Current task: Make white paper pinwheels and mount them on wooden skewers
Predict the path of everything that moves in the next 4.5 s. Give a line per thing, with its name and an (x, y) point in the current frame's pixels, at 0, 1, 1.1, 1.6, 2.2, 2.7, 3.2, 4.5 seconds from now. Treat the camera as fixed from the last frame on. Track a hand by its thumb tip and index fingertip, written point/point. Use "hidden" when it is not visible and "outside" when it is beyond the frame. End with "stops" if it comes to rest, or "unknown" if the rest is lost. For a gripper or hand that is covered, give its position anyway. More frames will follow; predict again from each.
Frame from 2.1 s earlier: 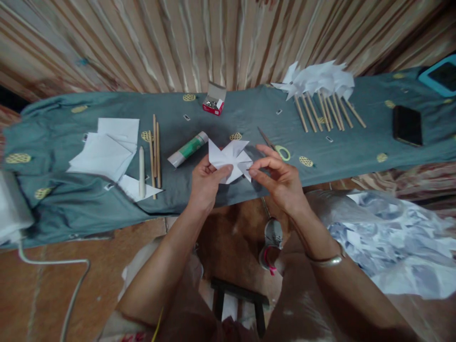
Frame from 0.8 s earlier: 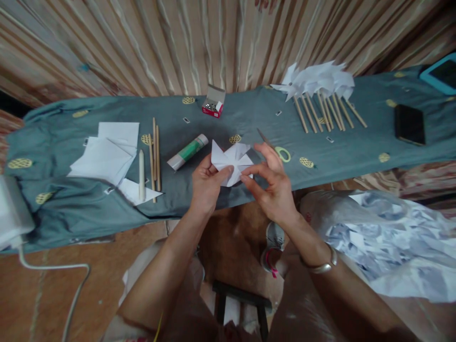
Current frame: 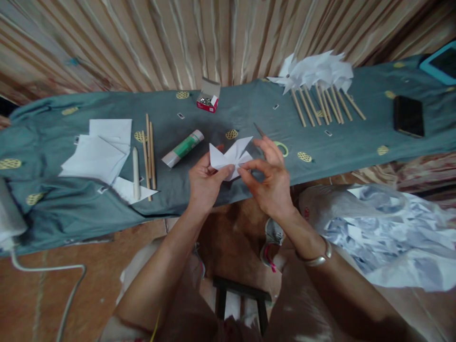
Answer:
white paper pinwheel: (232, 161) (231, 160) (225, 157) (215, 151) (221, 153) (226, 156) (239, 163) (244, 166)
small metal thumbtack: (239, 167) (237, 168) (249, 161) hidden hidden hidden (243, 172) (247, 171)
left hand: (237, 166)/(225, 148) (233, 164)/(223, 150) (227, 161)/(218, 149) (217, 155)/(209, 147) (223, 159)/(213, 146) (227, 160)/(219, 147) (242, 169)/(232, 151) (248, 171)/(238, 155)
right hand: (241, 168)/(241, 173) (240, 167)/(241, 171) (252, 161)/(252, 164) (250, 163)/(246, 164) (250, 167)/(245, 171) (255, 170)/(250, 173) (248, 177)/(247, 177) (250, 174)/(249, 176)

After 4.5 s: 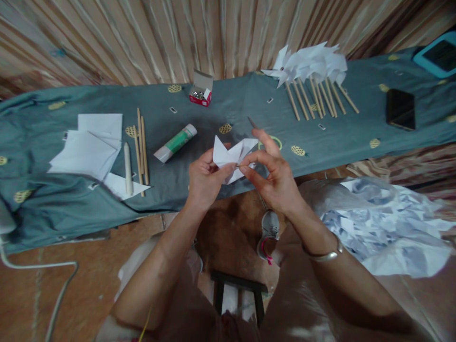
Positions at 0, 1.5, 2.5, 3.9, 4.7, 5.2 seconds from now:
left hand: (240, 165)/(230, 149) (238, 159)/(227, 147) (240, 164)/(232, 163) stops
right hand: (241, 168)/(241, 169) (244, 156)/(239, 155) (237, 164)/(238, 163) (237, 165)/(238, 164) (237, 163)/(235, 160) (237, 163)/(234, 159)

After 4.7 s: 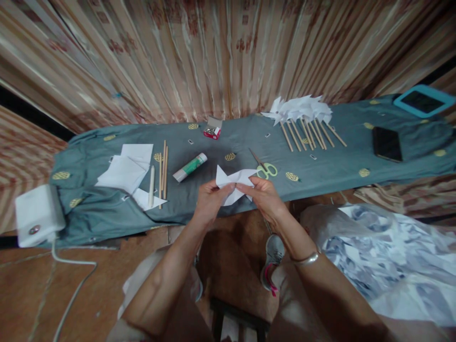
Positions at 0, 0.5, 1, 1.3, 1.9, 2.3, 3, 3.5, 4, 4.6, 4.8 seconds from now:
white paper pinwheel: (236, 184) (236, 184) (234, 184) (233, 185) (228, 185) (225, 184) (220, 185) (225, 186) (228, 185) stops
left hand: (239, 185)/(233, 182) (243, 189)/(235, 184) (241, 193)/(233, 186) (237, 186)/(231, 182) (232, 185)/(227, 180) (228, 184)/(224, 181) (222, 185)/(219, 183) (212, 189)/(212, 184) (166, 171)/(172, 171) (167, 169)/(169, 165) (167, 168)/(170, 167)
right hand: (236, 185)/(236, 183) (236, 186)/(235, 182) (234, 185)/(234, 183) (233, 186)/(233, 183) (229, 187)/(227, 182) (225, 185)/(224, 181) (221, 186)/(221, 182) (227, 187)/(227, 183) (230, 186)/(230, 183) (233, 185)/(232, 181) (233, 184)/(233, 181)

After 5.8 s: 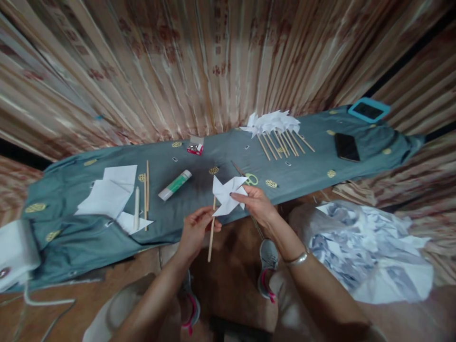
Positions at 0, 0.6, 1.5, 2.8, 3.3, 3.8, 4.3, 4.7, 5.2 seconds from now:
white paper pinwheel: (229, 194) (229, 200) (215, 224) (211, 228) (212, 226) (216, 219) (224, 202) (233, 206) (247, 200)
wooden skewer: (212, 229) (214, 238) (214, 234) (212, 235) (213, 236) (214, 239) (216, 242) (224, 256) (227, 238)
left hand: (218, 211)/(217, 210) (220, 220)/(218, 221) (219, 227)/(219, 231) (217, 228)/(220, 229) (218, 227)/(219, 233) (218, 225)/(221, 228) (220, 227)/(221, 228) (229, 239)/(227, 236) (233, 222)/(234, 222)
right hand: (231, 196)/(230, 194) (231, 202)/(229, 197) (220, 226)/(215, 222) (214, 230)/(211, 227) (215, 228)/(212, 226) (218, 221)/(216, 215) (224, 205)/(227, 200) (235, 210)/(239, 204) (250, 206)/(249, 196)

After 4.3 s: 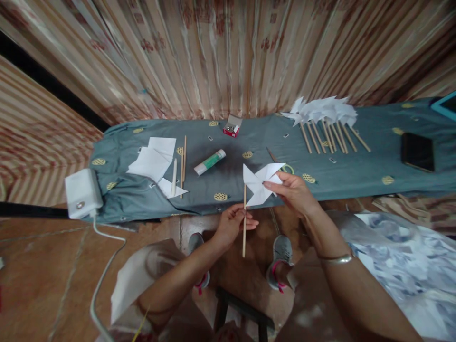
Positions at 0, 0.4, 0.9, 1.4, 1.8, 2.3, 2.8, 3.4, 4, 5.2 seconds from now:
white paper pinwheel: (261, 183) (274, 187) (294, 182) (262, 175) (246, 178) (251, 202) (254, 198) (258, 190) (255, 187) (251, 200)
wooden skewer: (244, 220) (253, 234) (259, 218) (234, 209) (228, 213) (242, 207) (245, 208) (248, 207) (247, 209) (242, 209)
left hand: (252, 207)/(249, 209) (261, 219)/(256, 217) (267, 204)/(269, 204) (243, 192)/(243, 197) (236, 194)/(238, 198) (251, 195)/(252, 203) (255, 200)/(252, 205) (259, 198)/(255, 201) (258, 199)/(253, 202) (253, 203)/(249, 204)
right hand: (263, 185)/(264, 182) (277, 191)/(278, 187) (299, 189)/(296, 180) (262, 177)/(263, 172) (247, 179)/(246, 176) (255, 203)/(252, 200) (259, 198)/(256, 196) (262, 191)/(258, 187) (259, 188)/(254, 186) (255, 200)/(252, 200)

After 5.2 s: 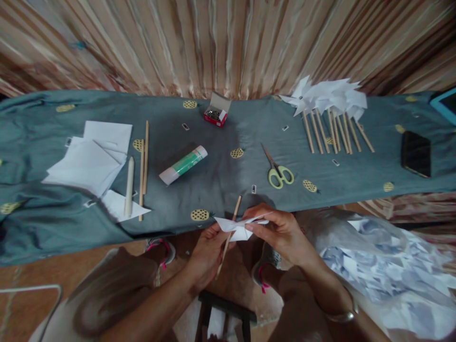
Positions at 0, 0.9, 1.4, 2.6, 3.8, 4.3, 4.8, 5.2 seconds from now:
white paper pinwheel: (241, 226) (237, 223) (236, 223) (238, 221) (234, 228) (229, 227) (231, 221) (236, 217)
wooden skewer: (228, 237) (227, 239) (224, 241) (225, 238) (224, 231) (222, 230) (225, 227) (226, 226)
left hand: (243, 230)/(238, 226) (237, 225)/(237, 220) (236, 226)/(237, 224) (235, 225)/(237, 224) (230, 226)/(233, 228) (231, 227)/(230, 229) (232, 225)/(229, 229) (231, 223)/(232, 228)
right hand: (246, 227)/(243, 225) (243, 223)/(239, 221) (243, 223)/(239, 220) (244, 221)/(242, 218) (241, 229)/(239, 226) (238, 226)/(233, 227) (241, 218)/(234, 219) (245, 215)/(240, 215)

